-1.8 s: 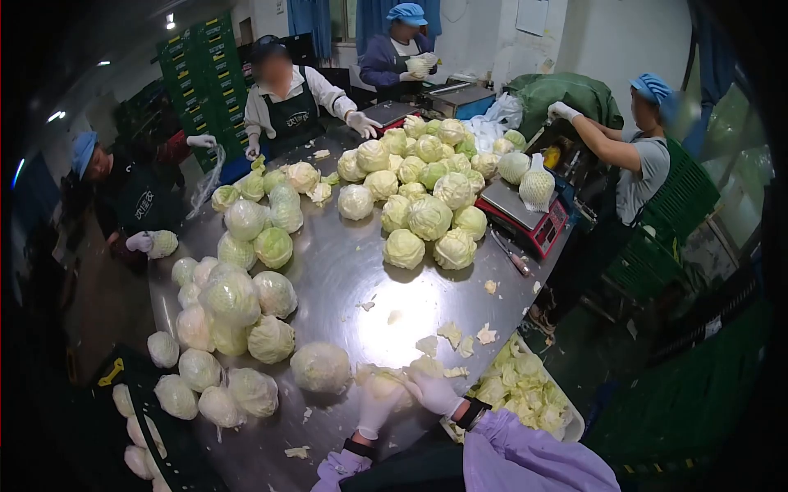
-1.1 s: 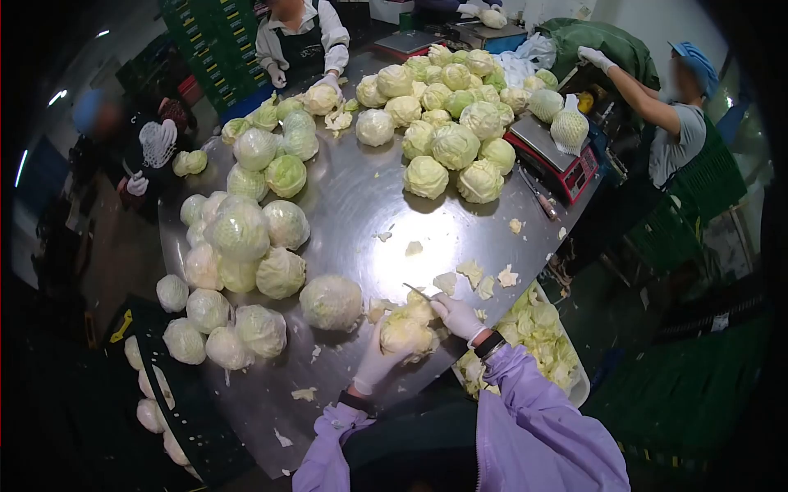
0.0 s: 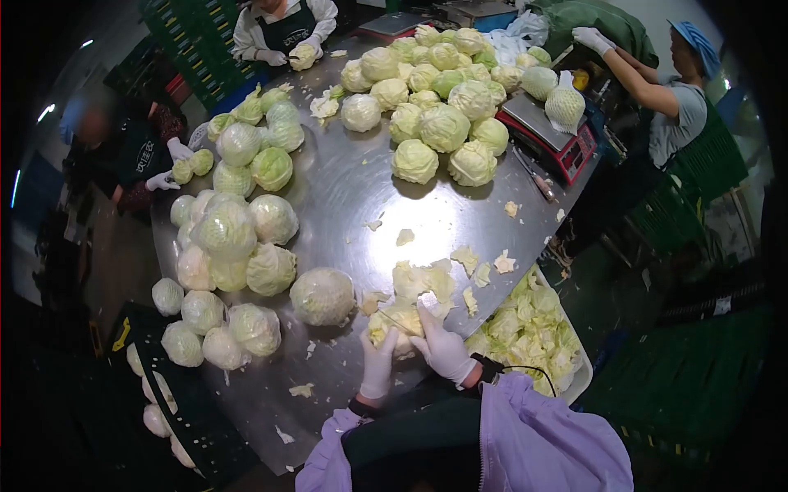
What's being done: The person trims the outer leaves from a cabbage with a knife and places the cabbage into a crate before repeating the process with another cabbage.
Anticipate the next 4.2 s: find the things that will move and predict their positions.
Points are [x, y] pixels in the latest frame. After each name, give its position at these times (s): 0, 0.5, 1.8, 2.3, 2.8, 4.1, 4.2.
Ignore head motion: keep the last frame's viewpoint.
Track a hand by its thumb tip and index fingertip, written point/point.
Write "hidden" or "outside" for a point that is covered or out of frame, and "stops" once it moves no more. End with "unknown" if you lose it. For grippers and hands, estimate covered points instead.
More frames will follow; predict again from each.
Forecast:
pale cabbage: [395, 328] [388, 330] [364, 304] [387, 318] [372, 307] [384, 305] [379, 309]
curved knife: [401, 326] [396, 329] [453, 320] [418, 287] [423, 274] [463, 254] [476, 249]
left hand: [395, 331]/[383, 321] [395, 345]/[364, 316] [336, 318]/[354, 295] [413, 329]/[402, 302] [358, 312]/[361, 294] [375, 323]/[367, 290] [347, 319]/[370, 290]
right hand: [414, 337]/[419, 312] [404, 345]/[403, 325] [451, 353]/[453, 351] [410, 329]/[404, 286] [405, 312]/[414, 284] [454, 278]/[450, 282] [468, 270]/[465, 271]

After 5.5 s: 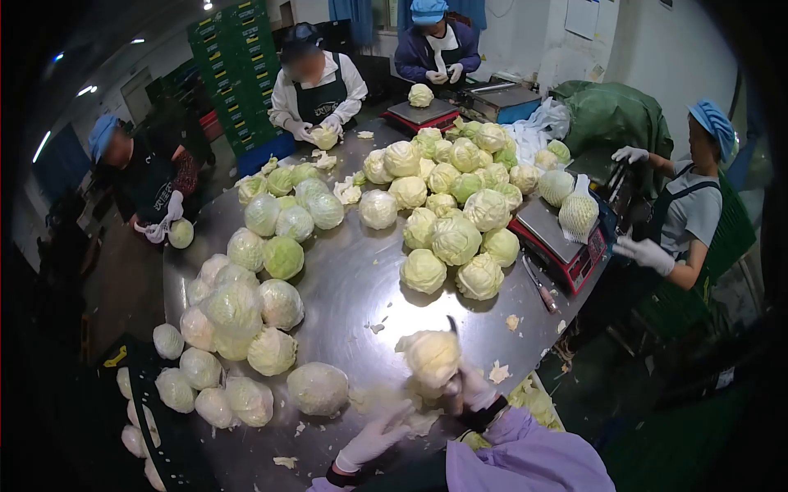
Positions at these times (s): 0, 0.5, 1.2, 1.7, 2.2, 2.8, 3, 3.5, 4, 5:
pale cabbage: [432, 357] [459, 187] [426, 191] stops
pale cabbage: [272, 351] [272, 351] [272, 351] [272, 350] [266, 362] [371, 390] [414, 402] [418, 411] [421, 408] [377, 414]
curved knife: [454, 335] [473, 171] [389, 388] [432, 390] [471, 391] [423, 375] [444, 386] [447, 393] [451, 389] [406, 394]
bunch of loose cabbage leaves: [422, 403] [422, 403] [399, 400] [465, 384] [477, 407] hidden hidden hidden hidden hidden
left hand: [406, 426]/[402, 402] [342, 414]/[339, 396] [291, 407]/[274, 397] [269, 346]/[250, 349] [258, 368]/[244, 356] [383, 413]/[344, 378] [421, 424]/[384, 392] [333, 400]/[322, 377] [376, 409]/[370, 395] [383, 426]/[361, 392]
right hand: [455, 357]/[435, 361] [457, 191]/[474, 174] [405, 402]/[389, 379] [501, 438]/[499, 420] [488, 408]/[487, 387] [418, 396]/[415, 377] [431, 405]/[432, 381] [439, 419]/[440, 392] [442, 413]/[441, 392] [402, 414]/[396, 392]

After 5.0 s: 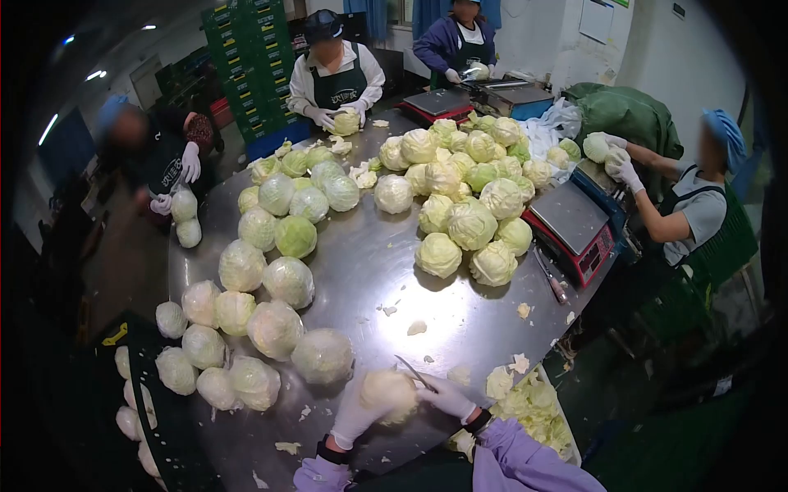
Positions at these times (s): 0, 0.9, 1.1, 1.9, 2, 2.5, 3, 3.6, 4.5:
pale cabbage: [389, 396] [402, 401] [411, 404] [404, 406] [405, 406] [402, 402] [388, 408] [410, 410] [400, 422]
curved knife: [419, 376] [515, 391] [497, 349] [441, 404] [435, 410] [422, 395] [414, 401] [427, 384] [399, 393]
left hand: [398, 407]/[375, 372] [401, 406]/[379, 377] [415, 412]/[398, 382] [418, 430]/[379, 393] [420, 429]/[380, 394] [415, 422]/[376, 388] [394, 420]/[355, 393] [429, 428]/[389, 400] [421, 438]/[385, 404]
right hand: [414, 397]/[408, 375] [512, 407]/[512, 393] [507, 364]/[507, 342] [448, 423]/[446, 402] [444, 425]/[443, 411] [434, 413]/[433, 406] [421, 411]/[412, 394] [438, 397]/[438, 395] [404, 415]/[405, 392]

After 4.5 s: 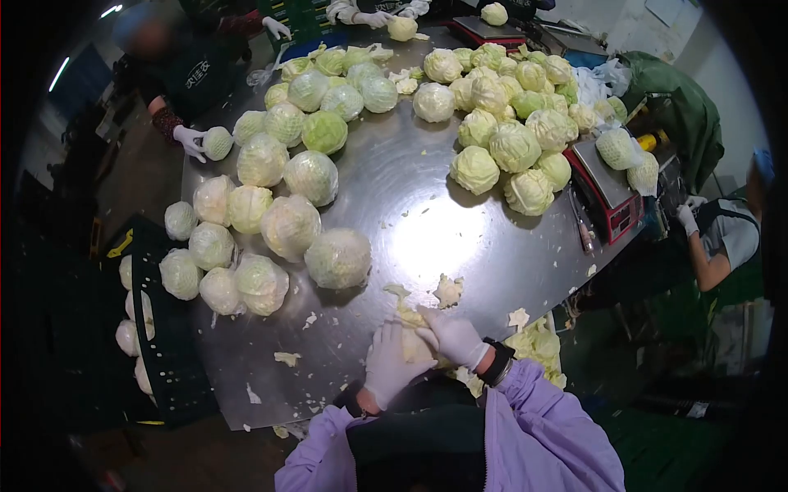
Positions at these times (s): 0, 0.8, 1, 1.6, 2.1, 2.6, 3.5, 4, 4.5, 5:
pale cabbage: [412, 341] [413, 343] [411, 344] [405, 346] [389, 347] [358, 357] [396, 325] [393, 311] [370, 322] [393, 308]
curved knife: [416, 309] [416, 308] [427, 281] [410, 321] [405, 291] [388, 311] [418, 304] [430, 290] [440, 278] [394, 297]
bunch of loose cabbage leaves: hidden hidden hidden hidden [416, 300] [530, 291] stops
left hand: [431, 363]/[399, 318] [416, 372]/[408, 315] [409, 377]/[413, 318] [419, 362]/[395, 317] [399, 368]/[373, 319] [361, 367]/[341, 325] [405, 349]/[376, 304] [407, 314]/[379, 289] [380, 345]/[343, 304] [412, 333]/[392, 296]
right hand: [418, 334]/[422, 308] [423, 333]/[428, 317] [433, 308]/[433, 300] [418, 341]/[423, 333] [409, 319]/[414, 297] [390, 341]/[390, 327] [411, 338]/[410, 307] [413, 299]/[414, 291] [441, 297]/[436, 298] [406, 312]/[413, 287]

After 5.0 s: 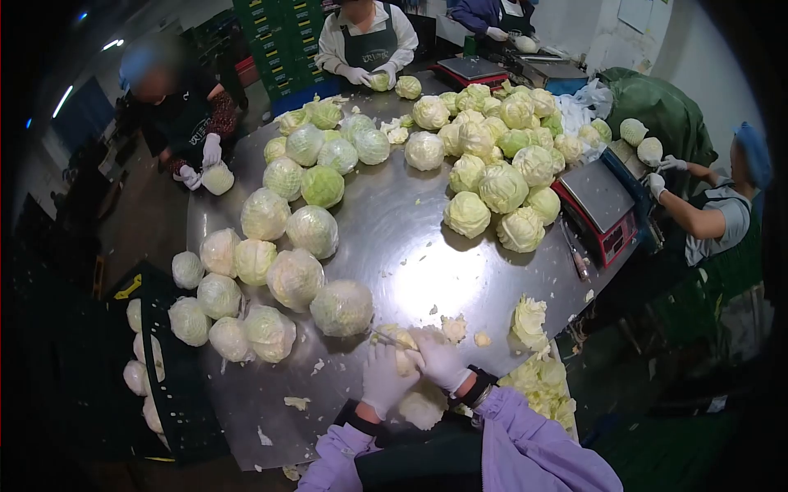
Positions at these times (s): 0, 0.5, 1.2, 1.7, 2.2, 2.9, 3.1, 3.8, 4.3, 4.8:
pale cabbage: [396, 352] [397, 356] [386, 369] [382, 372] [335, 369] [406, 383] [404, 376] [426, 338] [405, 360] [407, 350]
curved knife: [396, 342] [417, 337] [431, 316] [428, 355] [387, 349] [414, 362] [448, 346] [465, 322] [419, 341] [421, 340]
left hand: [416, 374]/[395, 341] [407, 382]/[391, 341] [389, 401]/[371, 357] [388, 397]/[366, 352] [309, 364]/[331, 350] [394, 373]/[394, 358] [392, 367]/[389, 349] [390, 337]/[418, 330] [419, 373]/[389, 347] [423, 356]/[391, 341]
right hand: [408, 355]/[414, 331] [408, 357]/[420, 336] [425, 322]/[429, 314] [419, 371]/[421, 348] [394, 370]/[393, 352] [422, 378]/[425, 367] [444, 393]/[439, 395] [451, 346]/[446, 326] [435, 358]/[437, 337] [429, 349]/[434, 337]

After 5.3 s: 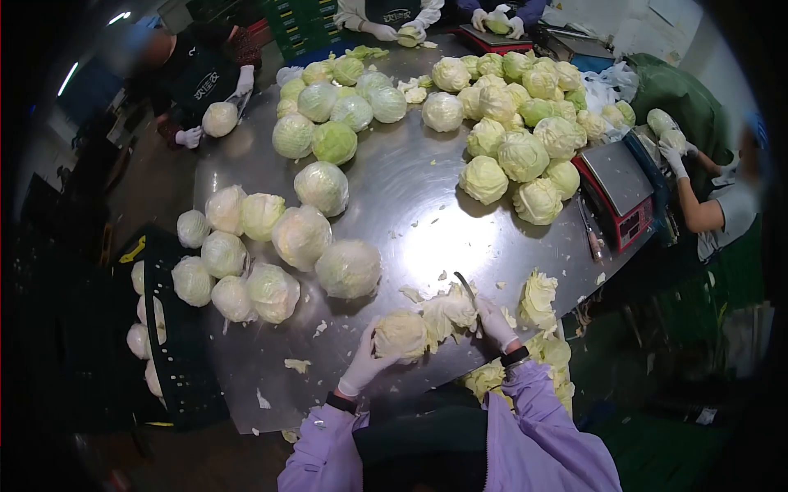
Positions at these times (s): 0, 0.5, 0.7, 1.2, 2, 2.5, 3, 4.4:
pale cabbage: [400, 337] [411, 329] [416, 329] [399, 337] [374, 332] [406, 316] [419, 314] [530, 104]
curved knife: [469, 295] [405, 321] [420, 313] [449, 263] [499, 356] [471, 299] [478, 292] [538, 232]
left hand: [403, 356]/[382, 318] [425, 346]/[402, 316] [430, 344]/[407, 315] [392, 368]/[386, 329] [342, 323]/[371, 307] [391, 321]/[392, 301] [405, 315]/[404, 295] [407, 314]/[399, 296]
right hand: [476, 301]/[468, 312] [420, 333]/[428, 301] [429, 322]/[432, 300] [451, 281]/[455, 275] [501, 370]/[502, 370] [448, 324]/[445, 323] [450, 321]/[450, 311] [538, 239]/[541, 241]

